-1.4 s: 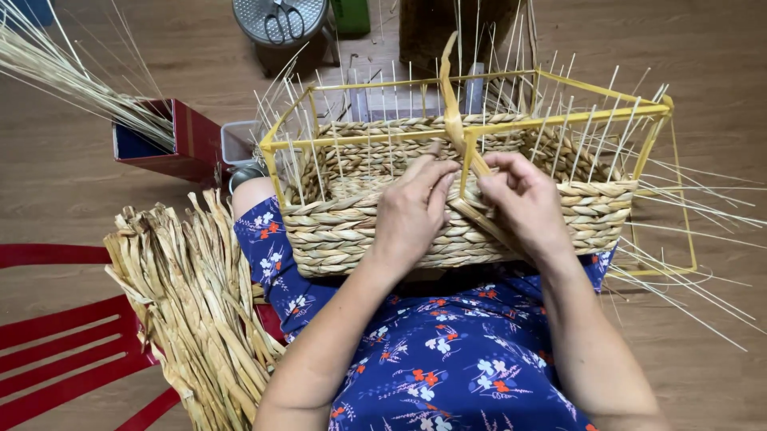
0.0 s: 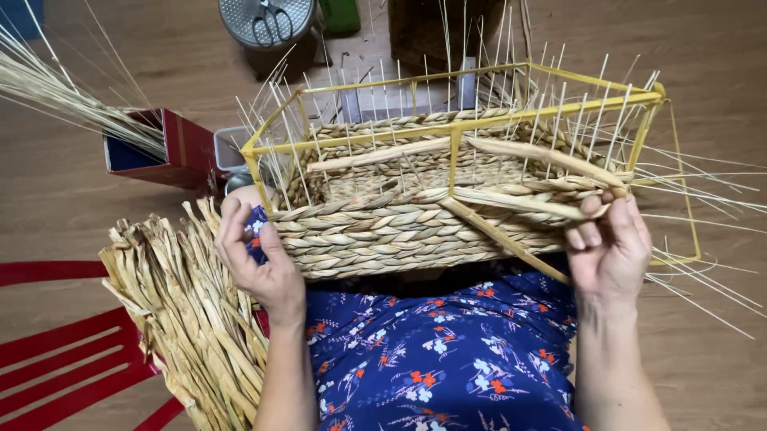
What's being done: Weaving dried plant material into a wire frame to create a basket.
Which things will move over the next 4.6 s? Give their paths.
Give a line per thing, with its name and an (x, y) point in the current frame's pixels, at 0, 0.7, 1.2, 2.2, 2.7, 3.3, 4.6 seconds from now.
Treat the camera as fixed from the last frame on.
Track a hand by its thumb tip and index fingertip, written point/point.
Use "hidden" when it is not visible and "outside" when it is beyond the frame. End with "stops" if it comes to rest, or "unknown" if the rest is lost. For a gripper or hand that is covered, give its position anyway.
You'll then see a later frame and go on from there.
woven basket with yellow wire frame: (446, 182) (440, 179) (434, 174) (429, 181) stops
long dried weaving strand: (515, 150) (540, 160) (565, 189) (549, 216) (553, 171) (566, 117) (602, 200)
long dried weaving strand: (503, 239) (503, 239) (503, 239) (469, 247) (491, 241) (487, 277) hidden
left hand: (272, 221)/(255, 207) (270, 221)/(254, 198) (260, 222)/(249, 200) (412, 228)/(436, 195) (445, 212)/(444, 198) (446, 202)/(446, 193) (467, 198)/(461, 189)
right hand: (615, 201)/(606, 191) (642, 205)/(625, 202) (598, 219)/(610, 184) (484, 265)/(492, 244) (504, 229)/(501, 215) (472, 234)/(468, 222) (503, 213)/(501, 197)

